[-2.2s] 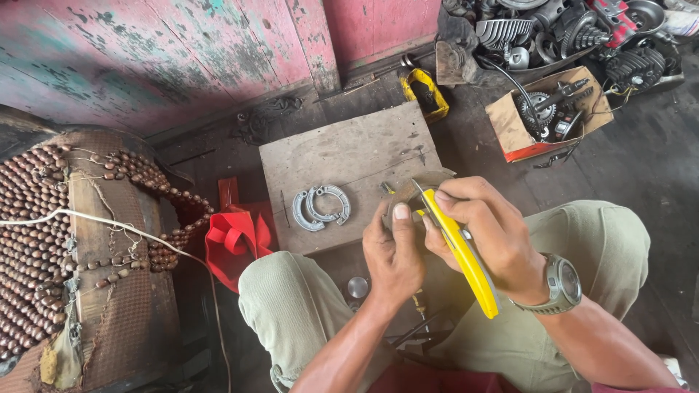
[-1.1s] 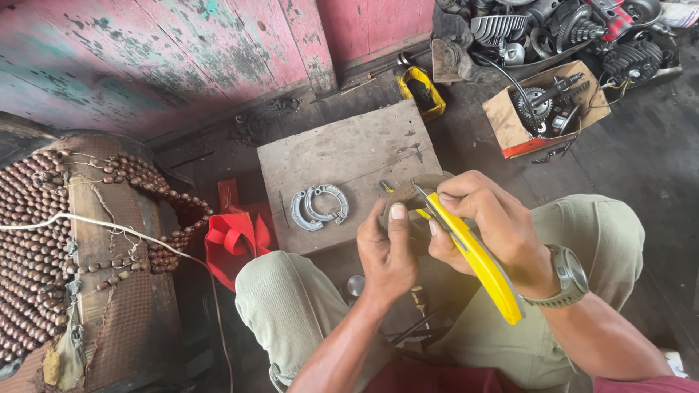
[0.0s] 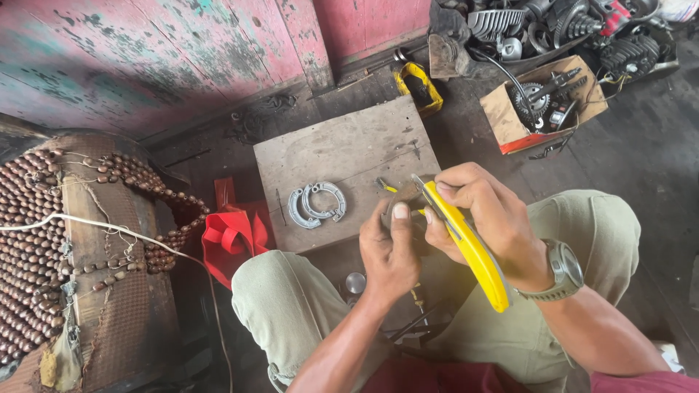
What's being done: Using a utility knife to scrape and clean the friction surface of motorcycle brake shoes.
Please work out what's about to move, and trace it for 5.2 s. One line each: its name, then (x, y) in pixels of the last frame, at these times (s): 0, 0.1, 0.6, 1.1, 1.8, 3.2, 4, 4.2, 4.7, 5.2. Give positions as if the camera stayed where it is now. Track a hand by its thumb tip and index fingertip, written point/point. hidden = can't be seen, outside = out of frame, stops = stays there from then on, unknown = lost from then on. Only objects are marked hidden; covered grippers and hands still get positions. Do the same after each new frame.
yellow utility knife: (465, 242) (471, 250) (482, 254) (501, 249) (505, 245) (478, 249) (482, 243) (482, 247) (483, 255) (488, 252)
right hand: (423, 213)/(439, 208) (424, 219)/(438, 211) (427, 228)/(436, 210) (437, 226)/(452, 213) (434, 220)/(451, 210) (424, 215)/(436, 205) (430, 219)/(442, 202) (430, 220)/(441, 207) stops

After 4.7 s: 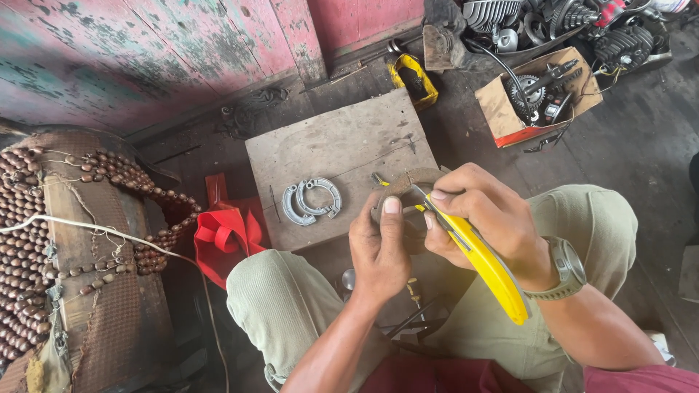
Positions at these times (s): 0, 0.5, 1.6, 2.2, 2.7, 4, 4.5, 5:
yellow utility knife: (481, 253) (486, 250) (479, 246) (476, 243) (466, 246) (463, 244) (464, 253) (464, 255)

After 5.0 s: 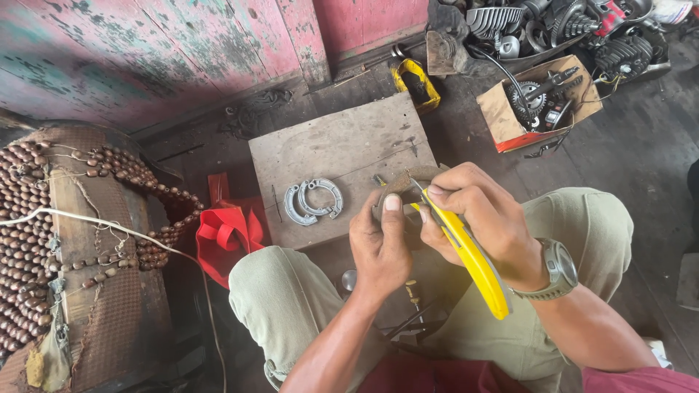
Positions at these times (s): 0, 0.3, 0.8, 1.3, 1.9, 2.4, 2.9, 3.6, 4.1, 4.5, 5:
yellow utility knife: (467, 251) (464, 244) (470, 236) (468, 207) (481, 205) (485, 211) (479, 202) (478, 202) (490, 189) (489, 187) (483, 142)
brown ring-shaped friction plate: (415, 206) (416, 207) (415, 204) (406, 190) (421, 206) (423, 206) (419, 196) (413, 191) (413, 188) (415, 188) (414, 177)
left hand: (387, 199)/(413, 211) (390, 198)/(416, 210) (392, 197)/(415, 206) (389, 185)/(401, 171) (399, 208)/(405, 181) (402, 205)/(407, 173) (395, 195)/(401, 176) (394, 185)/(405, 168) (395, 179)/(409, 165) (396, 184)/(405, 171) (387, 170)/(394, 150)
right hand: (417, 210)/(430, 206) (419, 207)/(432, 200) (419, 206)/(432, 193) (421, 187)/(432, 164) (427, 200)/(423, 172) (429, 200)/(419, 174) (427, 190)/(417, 165) (429, 179)/(421, 157) (437, 176)/(434, 148) (439, 175)/(439, 147) (459, 154)/(453, 124)

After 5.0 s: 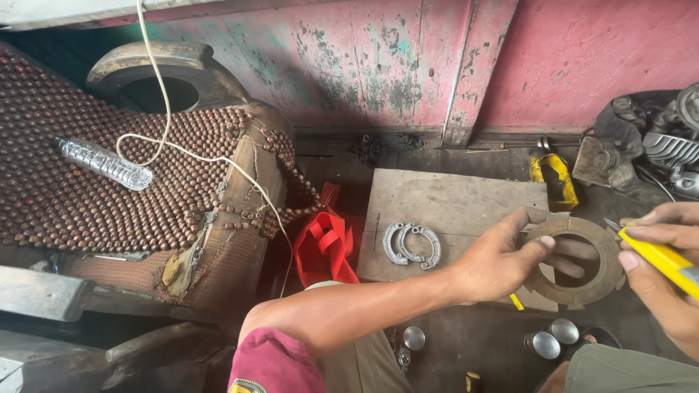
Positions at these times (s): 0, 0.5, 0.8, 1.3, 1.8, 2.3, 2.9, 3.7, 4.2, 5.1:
yellow utility knife: (668, 262) outside outside outside outside outside outside outside outside outside
brown ring-shaped friction plate: (572, 261) (587, 276) (586, 272) (573, 274) (574, 277) (574, 276) (568, 276) (566, 279) stops
left hand: (546, 243)/(558, 229) (562, 263)/(582, 245) (569, 258)/(570, 251) (559, 256)/(575, 250) (557, 249)/(564, 254) (561, 249)/(546, 256) (558, 250)/(551, 255) (554, 247)/(549, 255) (557, 251)/(561, 255) (553, 251)/(556, 252)
right hand: (630, 262)/(637, 231) (625, 273)/(656, 247) (629, 261)/(658, 244) (629, 250)/(654, 235) (618, 252)/(640, 239) (608, 258)/(630, 243) (610, 253)/(640, 236) (600, 256)/(616, 244) (603, 253)/(628, 238) (604, 257)/(626, 239)

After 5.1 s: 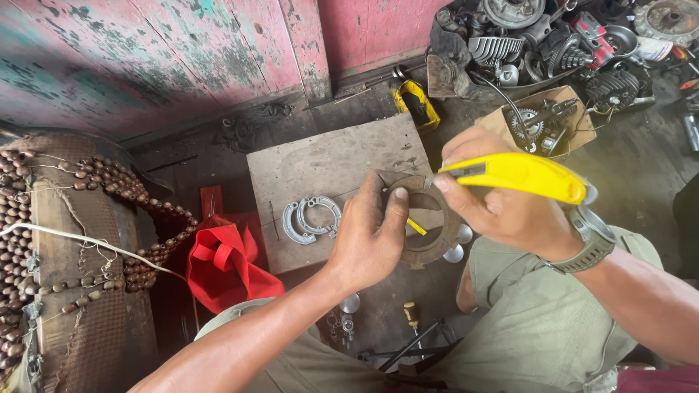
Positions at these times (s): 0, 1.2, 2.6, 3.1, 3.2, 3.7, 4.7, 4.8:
yellow utility knife: (517, 174) (509, 183) (542, 179) (517, 182) (514, 182) (507, 186) (552, 152) (553, 166)
right hand: (441, 183)/(450, 161) (436, 183)/(446, 166) (449, 184)/(461, 164) (438, 186)/(449, 167) (437, 184)/(451, 164) (435, 189)/(444, 167) (460, 163)/(474, 139) (460, 165)/(473, 139)

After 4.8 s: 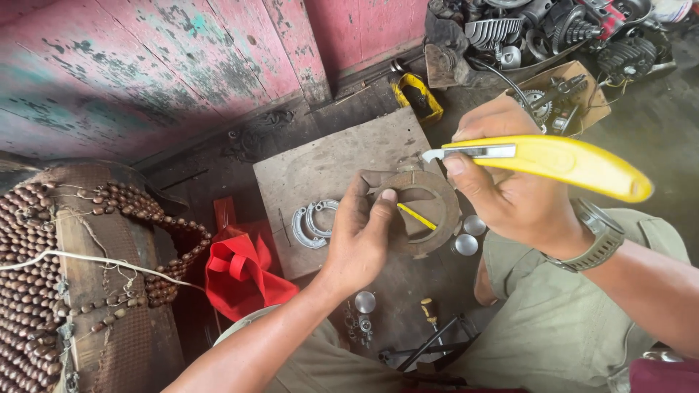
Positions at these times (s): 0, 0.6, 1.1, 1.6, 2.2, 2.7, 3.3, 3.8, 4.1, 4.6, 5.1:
yellow utility knife: (544, 157) (509, 180) (517, 174) (513, 233) (500, 234) (504, 238) (507, 243) stops
brown ring-shaped friction plate: (417, 213) (417, 211) (442, 203) (430, 198) (432, 198) stops
left hand: (389, 196)/(399, 181) (390, 196)/(397, 179) (407, 193)/(424, 191) (401, 195)/(415, 176) (403, 200)/(417, 183) (405, 202)/(419, 186) (406, 203)/(420, 193) (402, 204)/(417, 186) (405, 206)/(421, 187) (403, 206)/(417, 191) (402, 208)/(415, 197)
right hand: (451, 162)/(461, 136) (443, 189)/(432, 145) (451, 174)/(442, 140) (452, 210)/(430, 181) (445, 217)/(451, 188) (442, 215)/(456, 200) (443, 215)/(460, 206) stops

